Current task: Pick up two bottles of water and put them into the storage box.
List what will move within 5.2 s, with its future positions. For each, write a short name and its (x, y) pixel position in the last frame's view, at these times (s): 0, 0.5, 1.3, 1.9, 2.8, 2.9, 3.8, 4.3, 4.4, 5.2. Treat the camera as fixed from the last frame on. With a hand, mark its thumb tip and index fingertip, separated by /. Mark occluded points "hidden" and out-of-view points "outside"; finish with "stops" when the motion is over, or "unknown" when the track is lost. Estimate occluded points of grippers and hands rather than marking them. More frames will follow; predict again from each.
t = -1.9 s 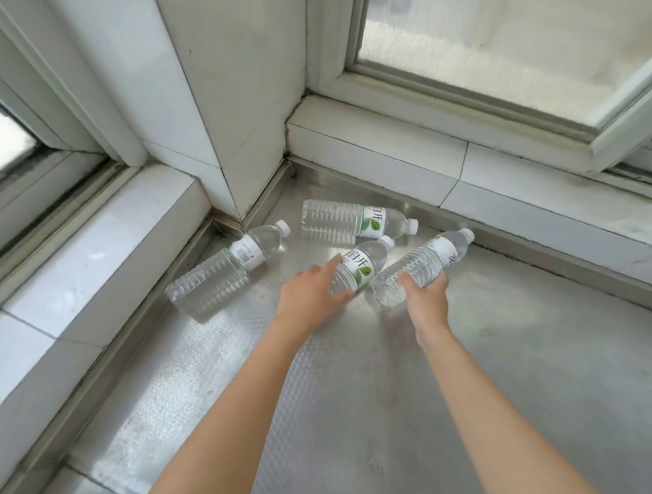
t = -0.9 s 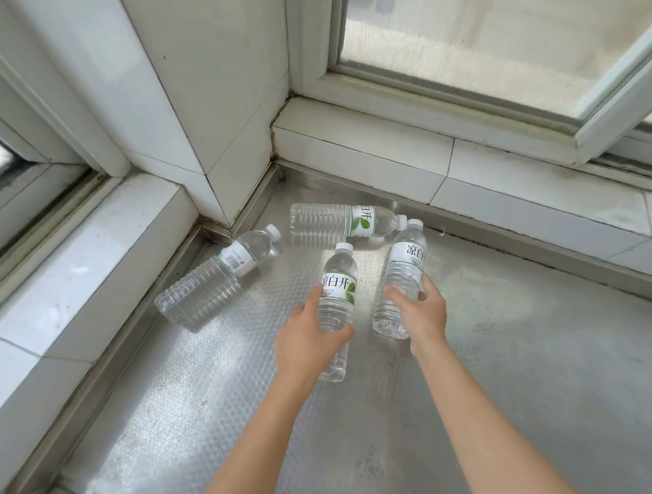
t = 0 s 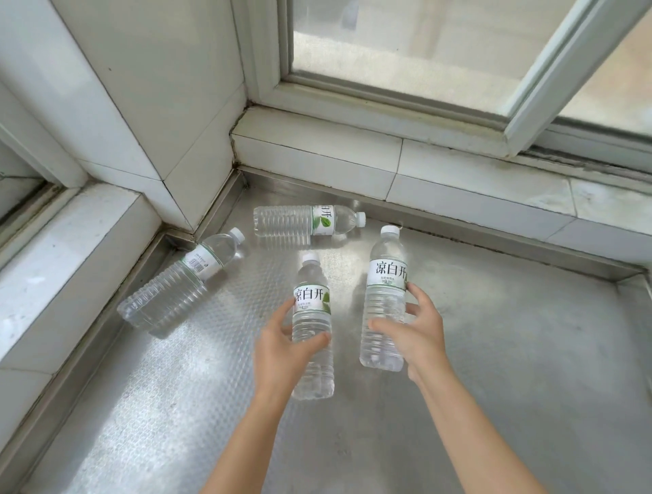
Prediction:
clear water bottle with white cap: (312, 324) (461, 478) hidden hidden hidden hidden hidden hidden hidden hidden
clear water bottle with white cap: (385, 298) outside hidden hidden hidden hidden hidden hidden hidden hidden
left hand: (329, 334)/(299, 298) outside/(450, 431) unknown
right hand: (369, 325)/(402, 283) outside/(642, 462) unknown

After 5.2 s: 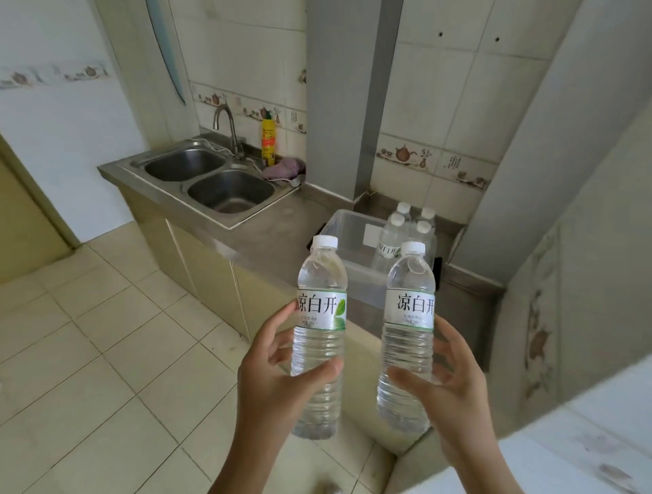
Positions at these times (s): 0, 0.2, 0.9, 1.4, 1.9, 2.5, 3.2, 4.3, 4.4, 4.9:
clear water bottle with white cap: (320, 336) (341, 274) (393, 226) (393, 256) (384, 253) (383, 257) (383, 257) hidden hidden hidden
clear water bottle with white cap: (407, 336) (412, 280) (424, 230) (424, 275) (412, 260) (409, 264) (409, 264) hidden hidden hidden
left hand: (342, 371)/(306, 309) (361, 300)/(330, 248) (400, 245)/(388, 213) (394, 271)/(388, 243) (397, 263)/(384, 239) (390, 253)/(388, 232) outside unknown
right hand: (387, 380)/(424, 319) (394, 311)/(426, 263) (397, 245)/(432, 223) (395, 278)/(422, 268) (395, 264)/(425, 251) (420, 300)/(437, 290) outside unknown

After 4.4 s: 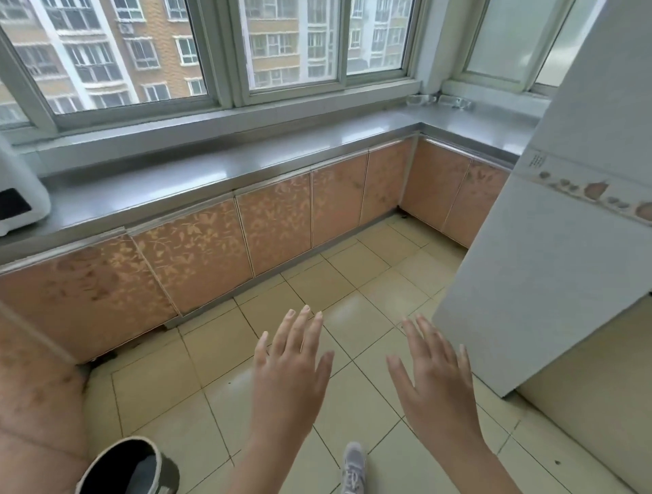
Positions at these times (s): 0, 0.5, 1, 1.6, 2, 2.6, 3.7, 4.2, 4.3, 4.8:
left hand: (328, 355)/(317, 322) (366, 220)/(359, 208) (382, 161)/(380, 156) (411, 125)/(408, 122) (416, 110)/(413, 109) (425, 91)/(424, 90) (428, 99)/(426, 94) (424, 106)/(423, 99) stops
right hand: (395, 356)/(403, 316) (404, 218)/(410, 203) (417, 153)/(425, 148) (433, 117)/(439, 117) (436, 101)/(441, 101) (440, 85)/(446, 87) (445, 86)/(447, 90) (440, 95)/(443, 95) (441, 96)/(444, 96) (447, 98)/(456, 97)

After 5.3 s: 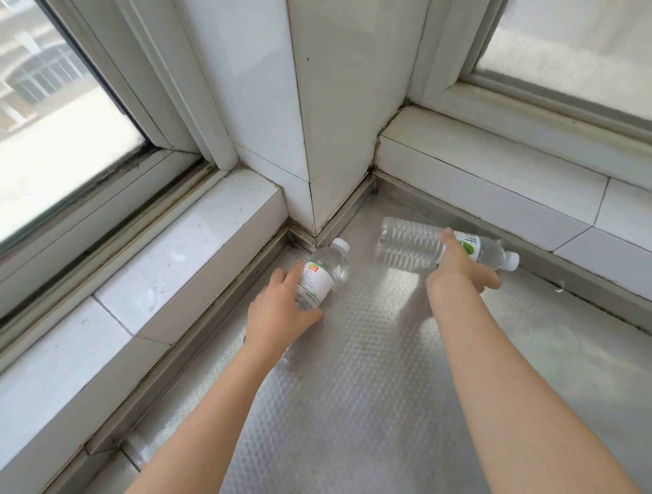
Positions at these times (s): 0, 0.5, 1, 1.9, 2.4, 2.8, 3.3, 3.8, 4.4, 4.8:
clear water bottle with white cap: (304, 292) (303, 290) (288, 325) hidden hidden hidden hidden hidden hidden hidden
clear water bottle with white cap: (446, 245) (452, 244) (432, 263) outside hidden hidden hidden hidden hidden hidden
left hand: (319, 309)/(304, 260) (318, 309)/(301, 263) (311, 329)/(281, 293) unknown
right hand: (448, 224)/(475, 262) (444, 228)/(469, 255) (422, 267)/(457, 244) unknown

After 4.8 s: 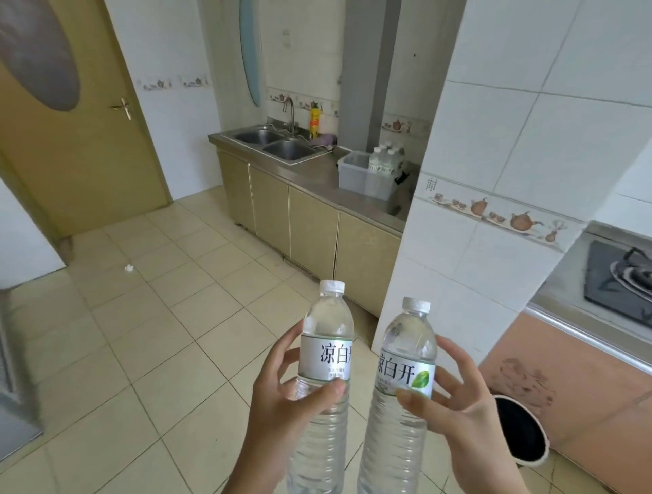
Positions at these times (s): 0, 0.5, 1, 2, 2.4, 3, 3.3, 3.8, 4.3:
clear water bottle with white cap: (323, 387) (307, 224) (310, 181) (354, 128) (367, 139) (363, 151) (362, 153) (362, 154) (367, 156)
clear water bottle with white cap: (400, 401) (345, 227) (339, 183) (367, 128) (372, 127) (373, 143) stops
left hand: (344, 396)/(307, 325) (318, 222)/(294, 197) (319, 182)/(301, 167) (359, 126)/(355, 120) (371, 141)/(370, 133) (362, 154)/(366, 150) (361, 157)/(364, 152) stops
right hand: (402, 411)/(426, 336) (347, 226)/(357, 203) (337, 183)/(348, 169) (366, 128)/(380, 120) (368, 133)/(383, 117) (372, 146)/(376, 137) (372, 151)/(373, 142) (373, 152)/(376, 144) (383, 144)/(386, 142)

